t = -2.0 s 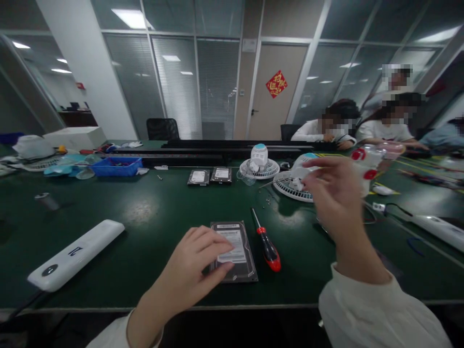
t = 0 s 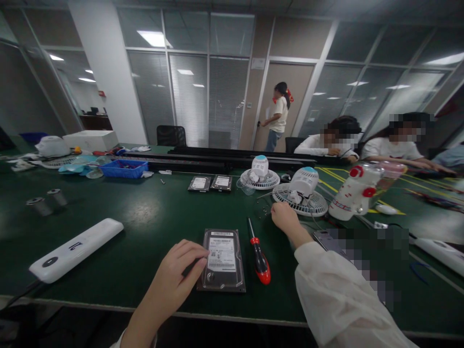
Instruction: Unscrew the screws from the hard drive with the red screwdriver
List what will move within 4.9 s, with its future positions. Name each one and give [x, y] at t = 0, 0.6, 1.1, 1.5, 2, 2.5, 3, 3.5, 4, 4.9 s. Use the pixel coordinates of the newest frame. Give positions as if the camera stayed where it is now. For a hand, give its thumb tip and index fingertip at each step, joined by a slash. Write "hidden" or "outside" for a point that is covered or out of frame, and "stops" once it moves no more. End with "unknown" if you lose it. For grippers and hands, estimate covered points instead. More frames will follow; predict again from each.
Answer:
red and black screwdriver: [259, 254] [259, 254] [259, 254] [259, 254] [259, 254] [259, 254] [257, 254] [253, 255] [285, 196] [267, 201]
left hand: [203, 258]/[211, 258] [203, 258]/[211, 259] [203, 259]/[210, 259] [203, 258]/[210, 259] [204, 259]/[210, 259] [204, 258]/[210, 260] [208, 263]/[216, 259] [235, 282]/[243, 280] [246, 297]/[245, 279] [247, 290]/[249, 275]
right hand: [267, 214]/[271, 210] [263, 212]/[262, 214] [239, 247]/[241, 250] [239, 255]/[240, 258] [238, 255]/[240, 257] [240, 253]/[241, 255] [270, 256]/[252, 258] [266, 251]/[252, 256] [272, 198]/[284, 187] [261, 190]/[282, 178]

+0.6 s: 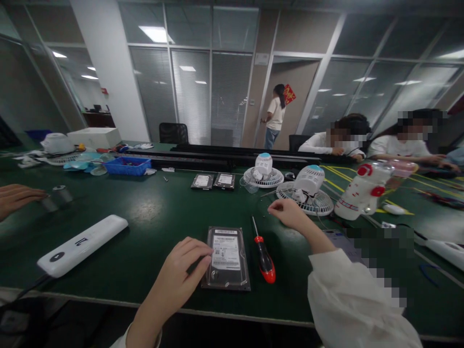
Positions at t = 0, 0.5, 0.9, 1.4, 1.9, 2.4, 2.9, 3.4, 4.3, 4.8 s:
red and black screwdriver: [263, 253] [263, 253] [263, 253] [263, 253] [263, 253] [264, 253] [261, 255] [296, 195] [277, 200] [273, 199]
left hand: [208, 256]/[216, 257] [208, 257]/[215, 257] [208, 256]/[215, 257] [209, 257]/[215, 257] [209, 256]/[215, 258] [213, 261]/[221, 257] [240, 281]/[249, 279] [251, 296]/[250, 278] [253, 289]/[255, 274] [252, 287]/[256, 271]
right hand: [268, 210]/[267, 213] [244, 246]/[246, 249] [243, 254]/[245, 256] [243, 254]/[245, 256] [245, 252]/[246, 254] [276, 256]/[256, 256] [272, 250]/[258, 255] [279, 197]/[291, 186] [269, 188]/[290, 176] [268, 183]/[284, 181]

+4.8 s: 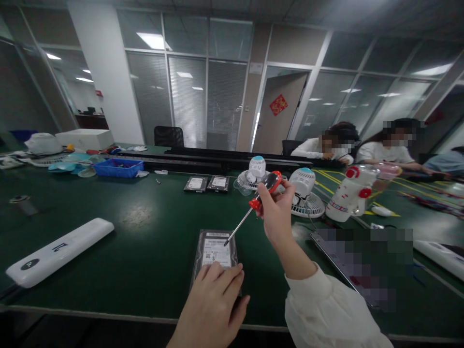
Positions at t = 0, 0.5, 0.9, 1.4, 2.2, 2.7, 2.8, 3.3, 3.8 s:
red and black screwdriver: [261, 196] [258, 193] [258, 199] [252, 208] stops
right hand: [258, 183]/[274, 181] [252, 189]/[270, 173] [254, 193]/[275, 173] [247, 203]/[261, 178] [248, 203]/[259, 175] [247, 200]/[254, 170] [243, 202]/[253, 171] [244, 201]/[254, 171] [247, 198]/[257, 168]

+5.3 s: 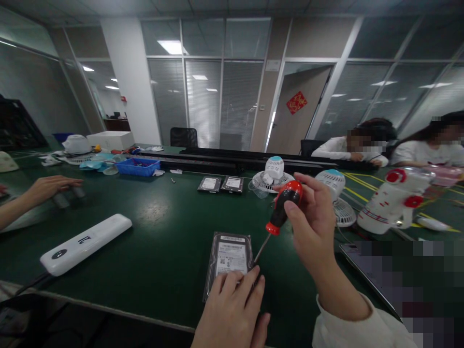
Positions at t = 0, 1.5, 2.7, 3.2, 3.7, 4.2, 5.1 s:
right hand: [283, 201]/[292, 174] [270, 207]/[288, 174] [273, 205]/[282, 174] [270, 210]/[285, 177] [273, 208]/[284, 174] [271, 206]/[284, 176] [283, 205]/[288, 175]

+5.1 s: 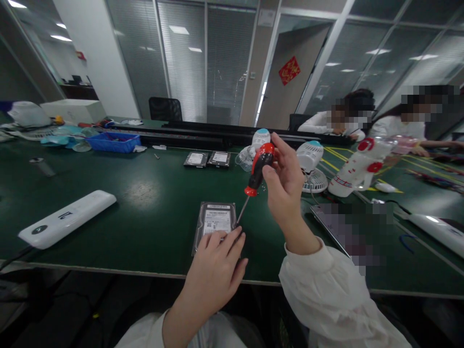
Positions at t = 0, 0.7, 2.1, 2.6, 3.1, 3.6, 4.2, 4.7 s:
right hand: [263, 167]/[269, 137] [253, 169]/[267, 140] [253, 170]/[267, 142] [252, 171]/[268, 142] [261, 172]/[268, 140] [256, 172]/[267, 141] stops

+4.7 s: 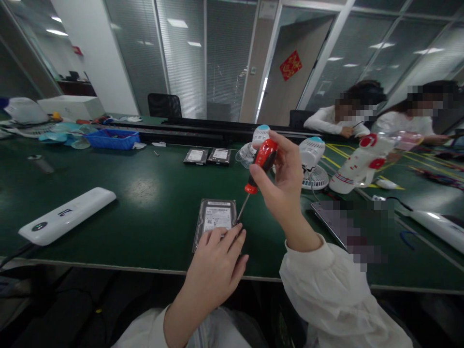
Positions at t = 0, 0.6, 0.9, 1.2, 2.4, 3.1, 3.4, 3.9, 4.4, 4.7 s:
right hand: [254, 168]/[266, 135] [248, 169]/[271, 139] [250, 170]/[272, 133] [252, 167]/[268, 135] [254, 168]/[272, 137] [259, 168]/[275, 138] [243, 165]/[270, 144] [247, 164]/[261, 135] [250, 165]/[265, 134] [250, 166]/[268, 135]

